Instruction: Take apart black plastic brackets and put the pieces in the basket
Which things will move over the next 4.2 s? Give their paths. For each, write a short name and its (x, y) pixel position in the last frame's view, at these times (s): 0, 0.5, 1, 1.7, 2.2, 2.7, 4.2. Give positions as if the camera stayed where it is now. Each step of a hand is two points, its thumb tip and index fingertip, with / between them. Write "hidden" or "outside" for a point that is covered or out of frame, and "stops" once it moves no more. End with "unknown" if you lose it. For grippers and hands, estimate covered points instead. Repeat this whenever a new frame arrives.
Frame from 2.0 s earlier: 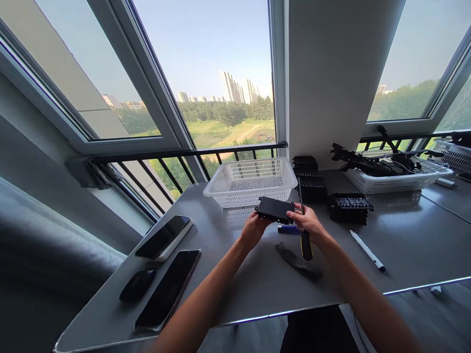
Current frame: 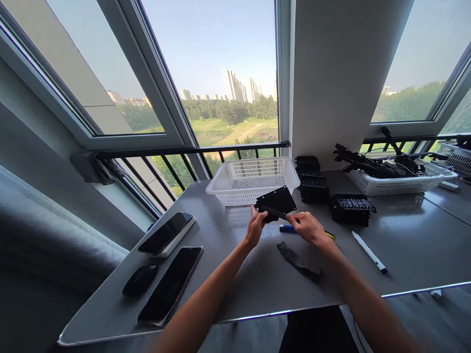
black plastic bracket plate: (276, 204) (273, 202) (271, 202) (268, 202) (263, 203) (266, 204) (284, 217)
metal file with yellow-black handle: (297, 222) (298, 223) (297, 223) (297, 223) (305, 217) (304, 217) (298, 217)
left hand: (267, 211)/(263, 208) (267, 208)/(264, 206) (267, 208)/(264, 205) (266, 207)/(264, 206) (260, 204)/(257, 202) (260, 204)/(258, 202) (288, 230)/(289, 219)
right hand: (286, 217)/(289, 229) (286, 217)/(289, 229) (286, 218)/(291, 230) (287, 218)/(293, 231) (295, 213)/(299, 224) (295, 212)/(300, 225) (284, 217)/(278, 214)

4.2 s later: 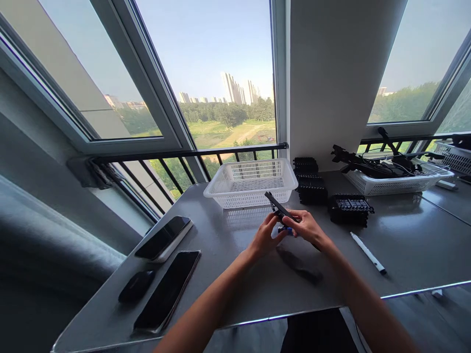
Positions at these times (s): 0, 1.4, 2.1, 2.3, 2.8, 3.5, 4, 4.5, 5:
black plastic bracket plate: (283, 220) (266, 219) (266, 219) (265, 218) (266, 220) (272, 224) (273, 223) (280, 208) (284, 200)
metal file with yellow-black handle: (296, 219) (296, 223) (297, 224) (301, 221) (296, 225) (296, 220) (298, 218) (311, 218) (314, 212)
left hand: (287, 232)/(287, 221) (269, 219)/(250, 212) (265, 220)/(249, 212) (264, 218)/(248, 211) (266, 219)/(249, 213) (276, 224)/(258, 218) (272, 224)/(259, 224) (273, 221)/(261, 207) (268, 217)/(260, 226)
right hand: (282, 219)/(276, 216) (284, 218)/(290, 221) (286, 219)/(297, 224) (287, 218)/(299, 223) (287, 219)/(298, 224) (282, 225)/(290, 221) (283, 219)/(288, 217) (295, 210)/(300, 206) (300, 206)/(303, 200)

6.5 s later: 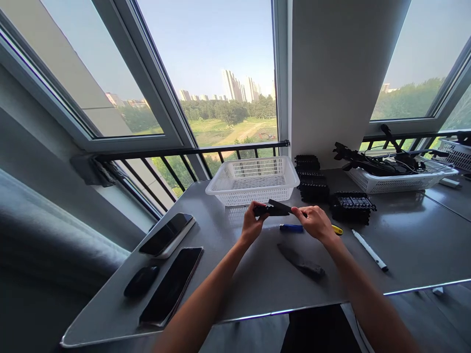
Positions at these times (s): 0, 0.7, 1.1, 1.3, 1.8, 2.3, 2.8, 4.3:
black plastic bracket plate: (271, 210) (274, 213) (273, 212) (269, 209) (268, 209) (270, 212) (275, 216) (256, 209)
left hand: (269, 214)/(264, 208) (270, 215)/(266, 210) (269, 214)/(265, 210) (267, 213)/(262, 207) (265, 214)/(260, 208) (267, 215)/(262, 208) (273, 213)/(269, 212) (243, 204)/(257, 197)
right hand: (292, 209)/(300, 224) (289, 215)/(296, 227) (289, 214)/(296, 227) (291, 214)/(299, 226) (292, 214)/(301, 228) (292, 213)/(299, 222) (285, 218)/(287, 220) (298, 221)/(301, 219)

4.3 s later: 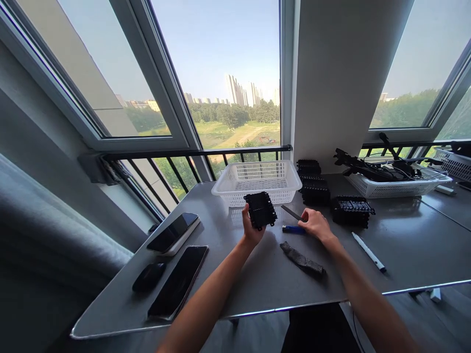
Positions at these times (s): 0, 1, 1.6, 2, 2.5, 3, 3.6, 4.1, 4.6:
black plastic bracket plate: (261, 210) (264, 211) (267, 214) (272, 217) (270, 217) (270, 215) (267, 214) (268, 215) (276, 221)
metal file with yellow-black handle: (310, 224) (316, 229) stops
dark gray sandpaper strip: (302, 261) (302, 261) (299, 253) (296, 206) (286, 215) (297, 216) (290, 226) (284, 229) (292, 215)
left hand: (248, 204)/(261, 198) (252, 204)/(267, 203) (253, 204)/(272, 203) (260, 206)/(277, 208) (259, 206)/(276, 206) (258, 205)/(275, 205) (255, 204)/(271, 205) (257, 205)/(273, 206) (266, 207)/(282, 211)
right hand: (300, 223)/(303, 221) (297, 224)/(297, 223) (290, 246)/(285, 242) (293, 204)/(291, 195) (283, 215)/(279, 203) (296, 214)/(290, 206) (290, 226)/(283, 223) (286, 229)/(279, 227) (291, 218)/(285, 207)

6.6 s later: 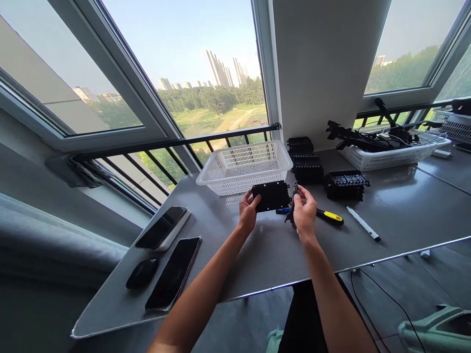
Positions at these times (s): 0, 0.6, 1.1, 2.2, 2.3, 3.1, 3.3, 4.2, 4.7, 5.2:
black plastic bracket plate: (271, 196) (268, 199) (266, 196) (269, 204) (263, 200) (273, 207) (261, 200) (273, 208) (264, 202) (266, 201)
dark gray sandpaper strip: (293, 206) (285, 216) (279, 222) (276, 205) (271, 209) (280, 200) (270, 209) (277, 199) (268, 208) (272, 214)
left hand: (263, 195)/(258, 187) (256, 207)/(268, 183) (259, 196)/(268, 193) (258, 195)/(276, 195) (252, 193)/(272, 193) (263, 196)/(279, 199) (251, 192)/(270, 192) (264, 197)/(280, 202) (250, 192)/(270, 192) (254, 192)/(273, 195)
right hand: (297, 196)/(297, 186) (287, 202)/(287, 195) (273, 207)/(273, 202) (278, 209)/(272, 206) (274, 214)/(269, 214) (280, 207)/(276, 199) (273, 218)/(268, 213) (278, 207)/(275, 194) (271, 219)/(265, 209) (280, 209)/(273, 211)

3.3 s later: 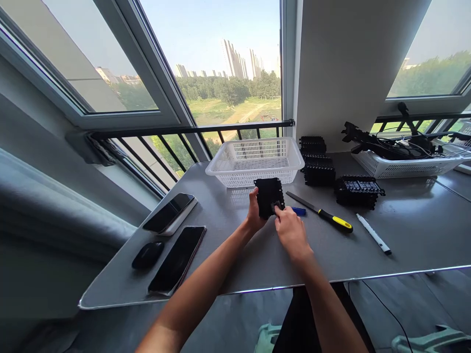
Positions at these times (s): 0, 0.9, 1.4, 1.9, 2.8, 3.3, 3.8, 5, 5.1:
black plastic bracket plate: (269, 197) (280, 206) (271, 200) (274, 199) (271, 198) (278, 204) (269, 198) (275, 200) (276, 200)
dark gray sandpaper strip: (277, 208) (286, 199) (275, 207) (280, 214) (268, 209) (285, 195) (265, 211) (271, 202) (273, 198)
left hand: (259, 188)/(278, 190) (272, 195)/(288, 202) (259, 188)/(279, 191) (262, 189)/(282, 193) (256, 186)/(277, 190) (268, 191)/(287, 196) (256, 186)/(277, 191) (266, 189)/(282, 194) (268, 191)/(282, 196)
right hand: (279, 218)/(275, 212) (287, 207)/(284, 193) (278, 218)/(272, 207) (288, 209)/(281, 210) (270, 223)/(263, 211) (289, 201)/(283, 190) (268, 222)/(260, 214) (276, 213)/(267, 199) (277, 210)/(270, 193)

